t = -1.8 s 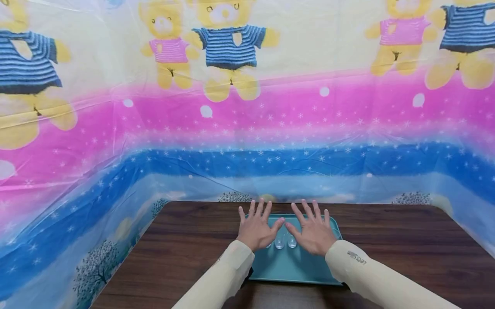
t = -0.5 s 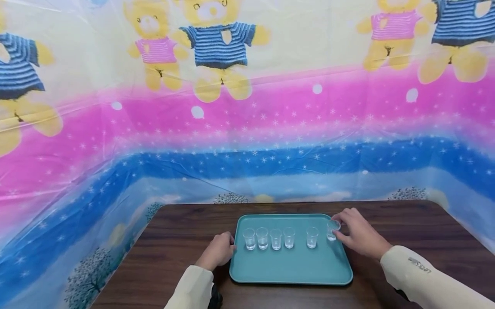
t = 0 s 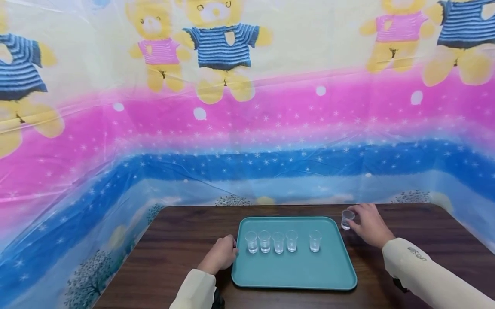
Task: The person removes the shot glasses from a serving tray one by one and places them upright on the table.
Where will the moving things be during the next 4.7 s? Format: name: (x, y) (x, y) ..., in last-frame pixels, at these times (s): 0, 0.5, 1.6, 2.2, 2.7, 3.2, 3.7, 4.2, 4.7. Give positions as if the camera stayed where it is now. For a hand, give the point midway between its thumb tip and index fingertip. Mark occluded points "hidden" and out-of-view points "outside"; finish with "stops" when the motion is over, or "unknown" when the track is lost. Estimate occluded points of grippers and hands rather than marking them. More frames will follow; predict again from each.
clear shot glass: (315, 241) (315, 241) (315, 241) (315, 242) (335, 227) (352, 228) stops
right hand: (337, 213) (337, 211) (308, 232) (308, 233) (328, 222) (345, 221) (340, 218) (308, 224) (285, 231)

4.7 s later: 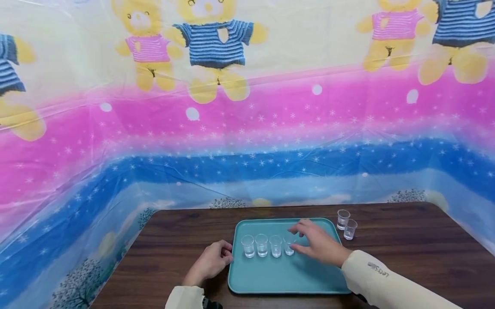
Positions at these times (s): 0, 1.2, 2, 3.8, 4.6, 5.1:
clear shot glass: (289, 245) (349, 233) (355, 240) stops
clear shot glass: (276, 246) (276, 246) (276, 246) (279, 245) (311, 243) (344, 243)
right hand: (283, 235) (340, 226) (341, 227) (272, 236) (303, 234) (333, 233)

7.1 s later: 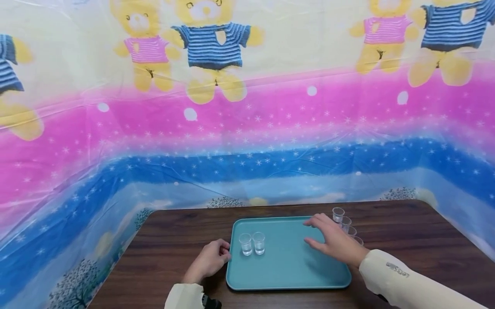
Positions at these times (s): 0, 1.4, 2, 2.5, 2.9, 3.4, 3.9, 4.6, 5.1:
clear shot glass: (259, 243) (260, 243) (289, 239) (319, 242) (344, 248) (360, 258) stops
right hand: (296, 229) (253, 233) (281, 231) (310, 234) (333, 239) (348, 247) (343, 242) (286, 230) (251, 234)

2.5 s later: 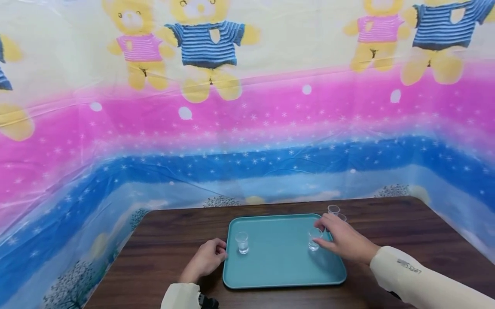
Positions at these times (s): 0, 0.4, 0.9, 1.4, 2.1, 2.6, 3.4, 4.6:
clear shot glass: (315, 239) (339, 246) (355, 255) (355, 256) (354, 254) (353, 253) (353, 253) hidden
clear shot glass: (242, 243) (242, 243) (242, 243) (242, 243) (242, 243) (242, 243) (242, 243) (324, 251)
right hand: (305, 232) (328, 236) (343, 244) (338, 240) (281, 228) (247, 233) (233, 234) (310, 241)

